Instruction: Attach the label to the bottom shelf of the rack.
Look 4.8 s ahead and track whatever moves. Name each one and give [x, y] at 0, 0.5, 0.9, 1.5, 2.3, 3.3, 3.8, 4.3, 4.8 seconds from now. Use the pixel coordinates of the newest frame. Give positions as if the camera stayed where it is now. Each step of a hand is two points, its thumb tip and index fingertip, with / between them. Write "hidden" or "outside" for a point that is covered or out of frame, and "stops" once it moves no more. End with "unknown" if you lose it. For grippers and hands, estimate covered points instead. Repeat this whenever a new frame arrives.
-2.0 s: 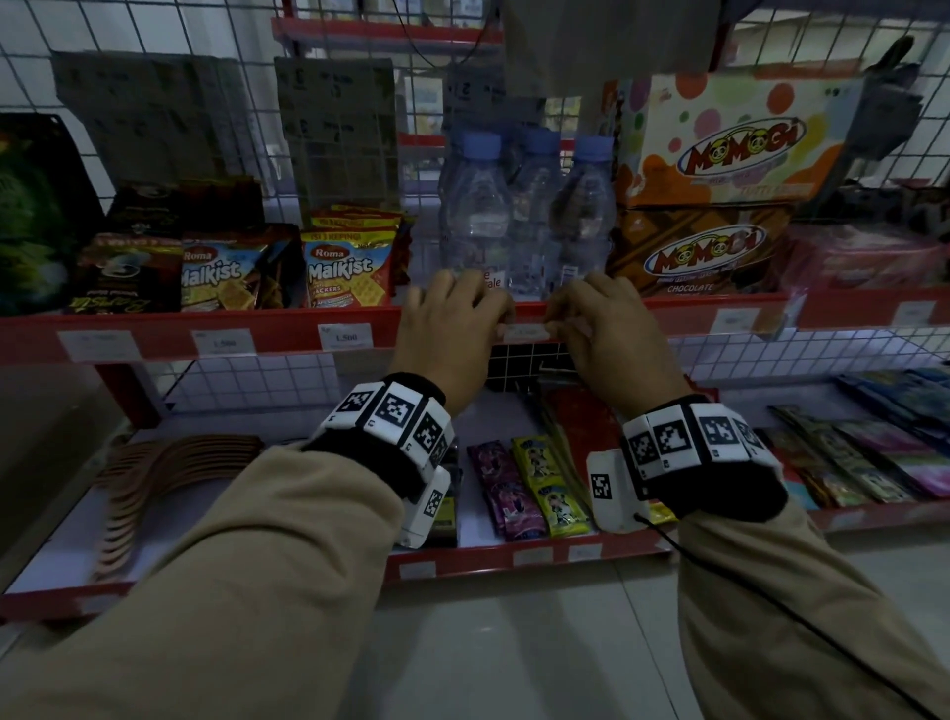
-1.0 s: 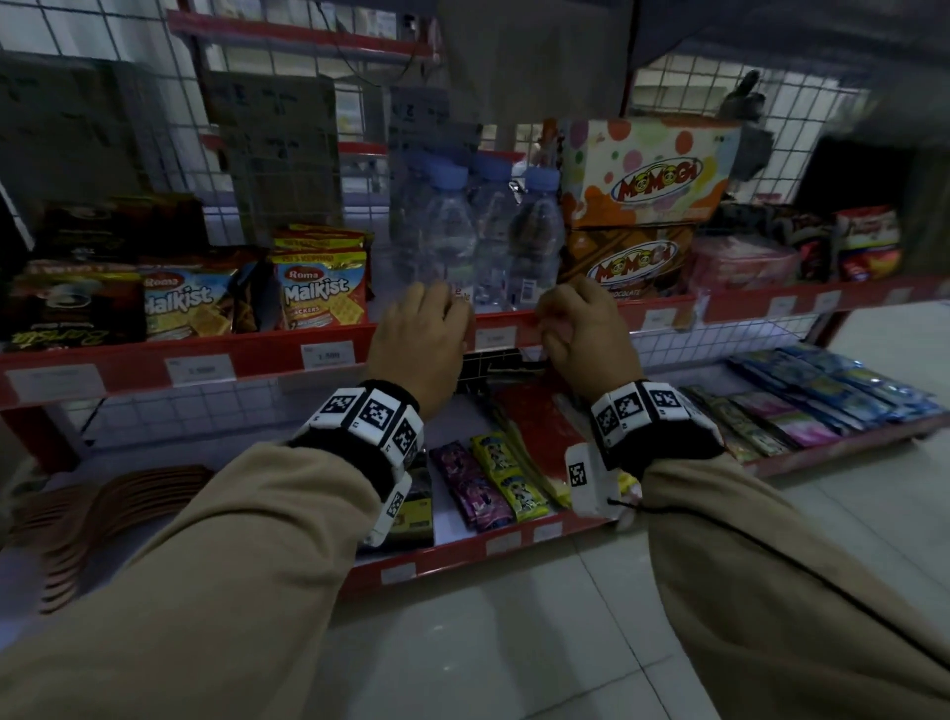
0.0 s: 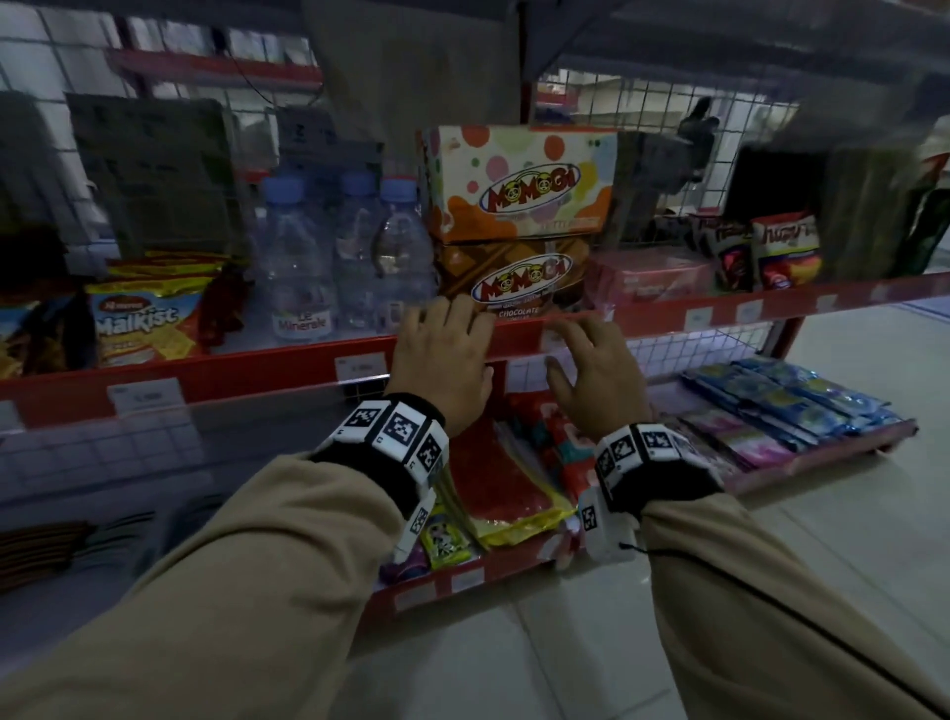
white 1.000 price label: [552, 340] [559, 339] [565, 338] [557, 340] [544, 305] [537, 337] stops
left hand: [488, 362]/[481, 321] [498, 340]/[497, 314] [505, 341]/[513, 315] [524, 353]/[515, 331] [530, 310]/[515, 308] [524, 330]/[516, 326] [523, 330]/[516, 330] [522, 346]/[518, 328] [533, 428]/[524, 380]
right hand: [554, 362]/[552, 331] [547, 343]/[555, 322] [557, 337]/[560, 320] [552, 343]/[556, 327] [557, 303]/[550, 288] [560, 332]/[550, 323] [558, 334]/[551, 327] [577, 340]/[570, 327] [572, 428]/[569, 417]

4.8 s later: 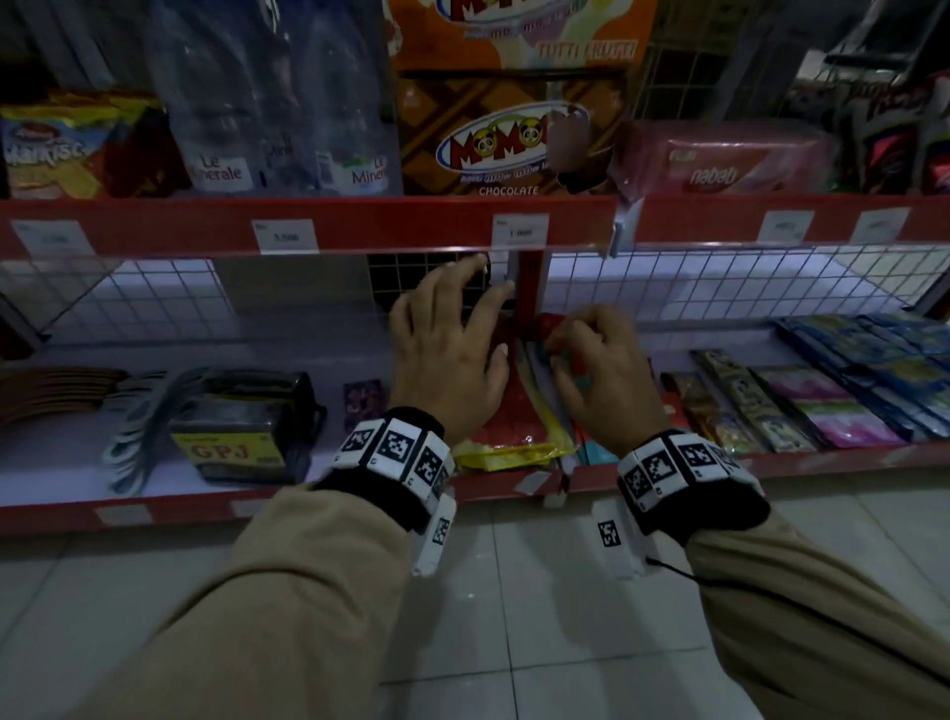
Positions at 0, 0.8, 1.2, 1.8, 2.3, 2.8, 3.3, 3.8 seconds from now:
left hand: [501, 344]/[499, 281] [501, 524]/[506, 469] [501, 522]/[509, 466] [497, 511]/[508, 478] [514, 484]/[507, 479] [509, 488]/[505, 484] [505, 497]/[504, 470] [499, 502]/[503, 479]
right hand: [559, 353]/[558, 339] [547, 506]/[545, 464] [552, 511]/[550, 469] [549, 464]/[546, 462] [520, 482]/[519, 454] [531, 498]/[535, 494] [542, 468]/[535, 465] [543, 494]/[538, 484]

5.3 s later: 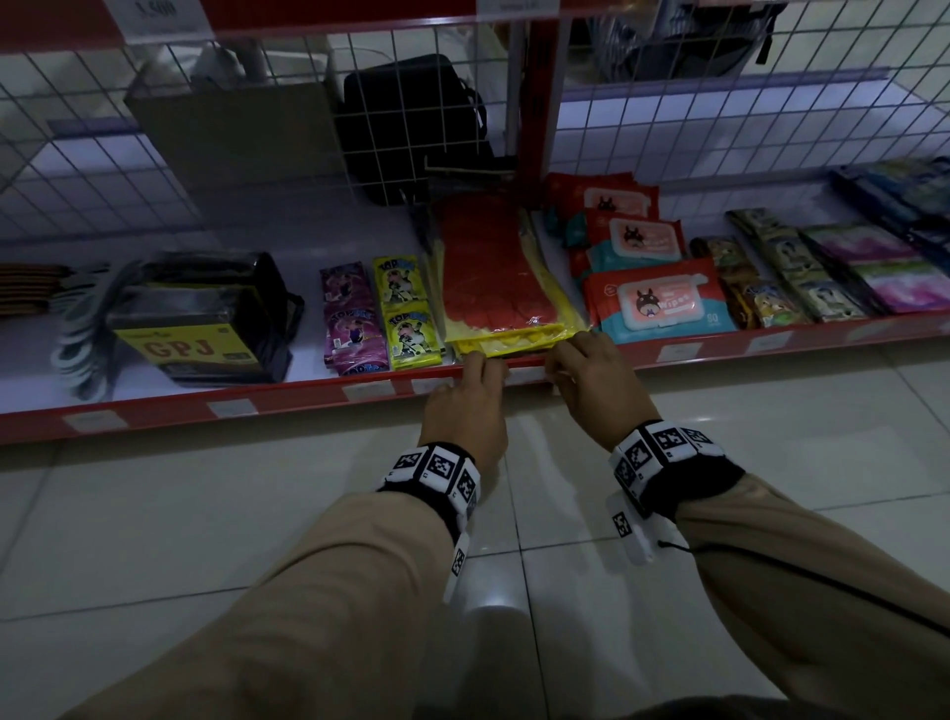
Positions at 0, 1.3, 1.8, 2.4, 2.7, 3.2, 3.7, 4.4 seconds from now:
left hand: [487, 405]/[496, 371] [575, 204]/[588, 131] outside outside outside outside outside outside
right hand: [567, 376]/[558, 372] [642, 203]/[639, 185] [821, 3]/outside outside outside outside outside outside

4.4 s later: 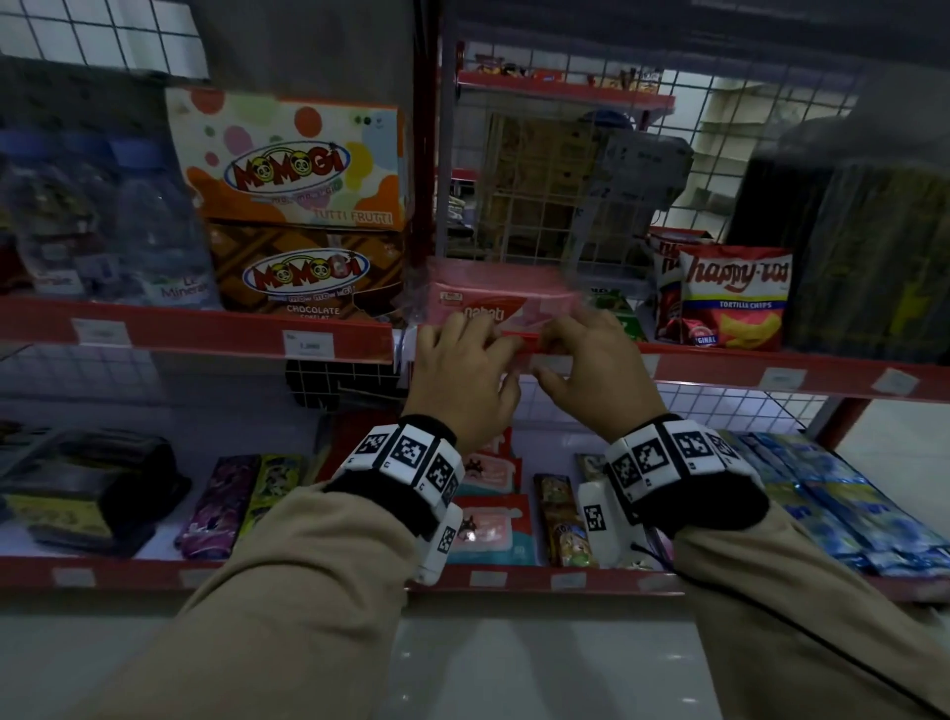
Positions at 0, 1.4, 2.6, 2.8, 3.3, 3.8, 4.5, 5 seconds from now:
white 5.000 price label: [552, 364] [504, 339] [502, 361] stops
white 2.000 price label: [650, 365] [650, 365] [650, 365] [650, 365] [650, 365] [633, 369] [621, 345] [646, 337]
left hand: [514, 374]/[510, 348] [493, 344]/[488, 326] [503, 355]/[502, 336] [545, 367]/[538, 341] [599, 380]/[594, 342] [601, 373]/[594, 347] [611, 346]/[590, 337] [608, 365]/[608, 344]
right hand: [538, 368]/[546, 349] [518, 334]/[514, 332] [552, 365]/[559, 342] [592, 371]/[600, 349] [635, 370]/[632, 348] [629, 368]/[623, 353] [618, 355]/[626, 333] [674, 330]/[665, 330]

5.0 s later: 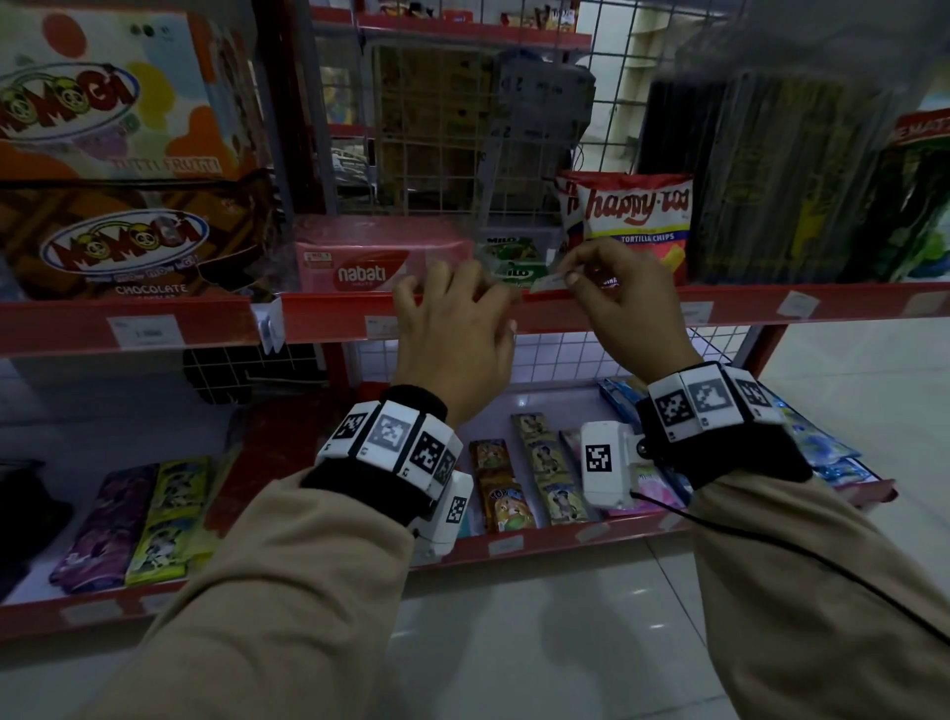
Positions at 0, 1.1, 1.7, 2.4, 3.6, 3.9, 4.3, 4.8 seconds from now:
white 2.000 price label: [546, 284] [543, 320] stops
left hand: [505, 318]/[505, 295] [504, 320]/[514, 307] [509, 314]/[514, 292] [455, 457]/[466, 403] [377, 591]/[386, 552] [378, 594]/[386, 550] [380, 602]/[395, 557] [381, 611]/[402, 556]
right hand: [573, 272]/[564, 272] [559, 309]/[561, 302] [565, 307]/[570, 295] [494, 432]/[488, 422] [443, 582]/[432, 549] [438, 587]/[431, 551] [430, 579]/[428, 552] [433, 589]/[423, 555]

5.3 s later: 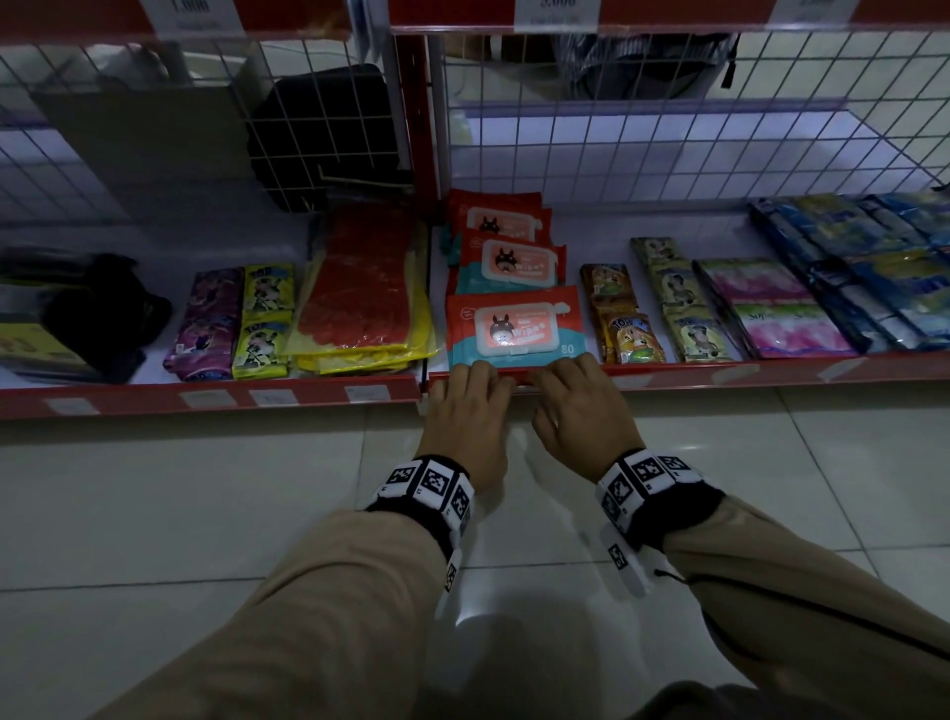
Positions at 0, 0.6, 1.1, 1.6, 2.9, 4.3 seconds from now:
small white price label: [533, 372] [542, 356] [519, 370] [517, 376] [521, 382] [520, 386]
left hand: [490, 436]/[508, 383] [504, 384]/[502, 355] [500, 380]/[496, 374] [501, 382]/[492, 375] [502, 388]/[500, 376] [506, 398]/[498, 374]
right hand: [544, 407]/[539, 383] [551, 361]/[551, 346] [526, 369]/[523, 349] [532, 371]/[528, 361] [548, 389]/[545, 376] [615, 399]/[610, 374]

